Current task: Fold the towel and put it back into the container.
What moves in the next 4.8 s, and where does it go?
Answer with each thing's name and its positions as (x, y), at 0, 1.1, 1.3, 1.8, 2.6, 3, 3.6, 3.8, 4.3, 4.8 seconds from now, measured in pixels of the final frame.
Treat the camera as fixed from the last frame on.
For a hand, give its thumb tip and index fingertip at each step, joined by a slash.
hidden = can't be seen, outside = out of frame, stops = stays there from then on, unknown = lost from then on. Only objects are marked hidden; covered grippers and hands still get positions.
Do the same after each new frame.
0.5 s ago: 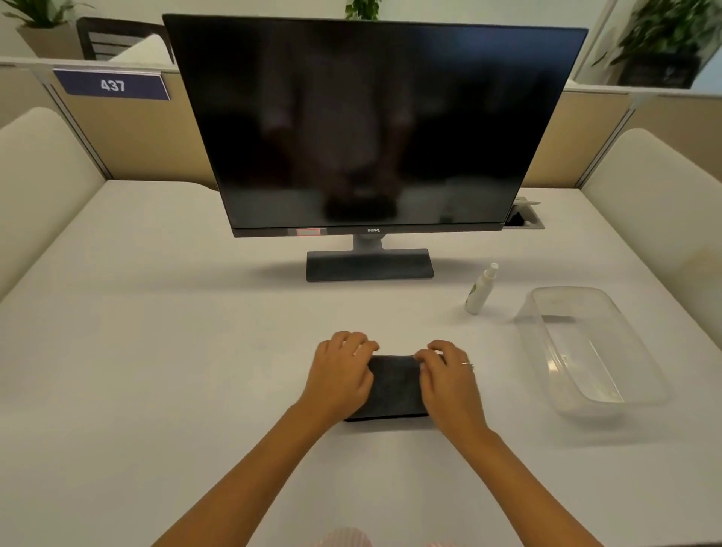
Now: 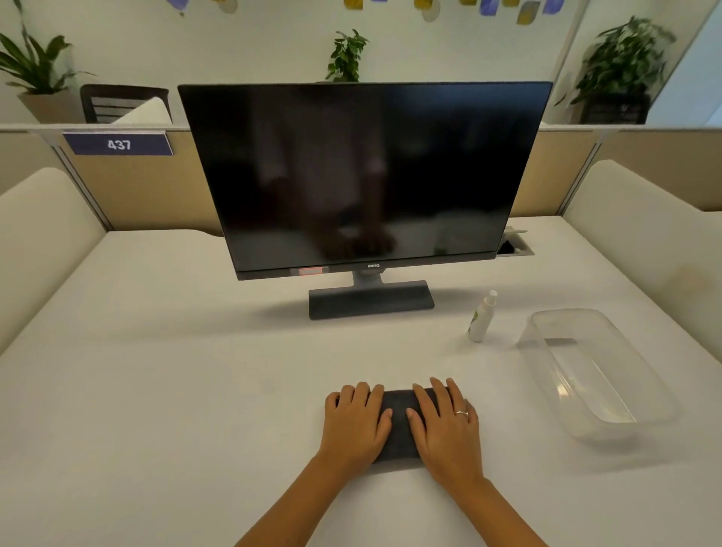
dark gray folded towel: (399, 424) (560, 338) (615, 338) (639, 349) (620, 372) (633, 375) (620, 376) stops
small white spray bottle: (482, 318) (482, 318) (482, 318) (482, 318) (482, 318) (482, 318) (482, 318) (482, 318) (486, 315) (574, 310)
left hand: (388, 411)/(378, 393) (540, 326)/(509, 313) (588, 328)/(550, 316) (580, 368)/(539, 345) (578, 373)/(553, 344) (573, 375)/(551, 344) (583, 373)/(564, 347) (590, 371)/(562, 345) (594, 371)/(560, 343) (637, 419)/(595, 372)
right hand: (416, 407)/(419, 403) (550, 311)/(517, 326) (585, 307)/(561, 304) (605, 318)/(600, 301) (588, 371)/(604, 327) (576, 381)/(570, 335) (564, 373)/(559, 342) (530, 300)/(524, 285) (495, 296)/(489, 289) (596, 288)/(591, 278)

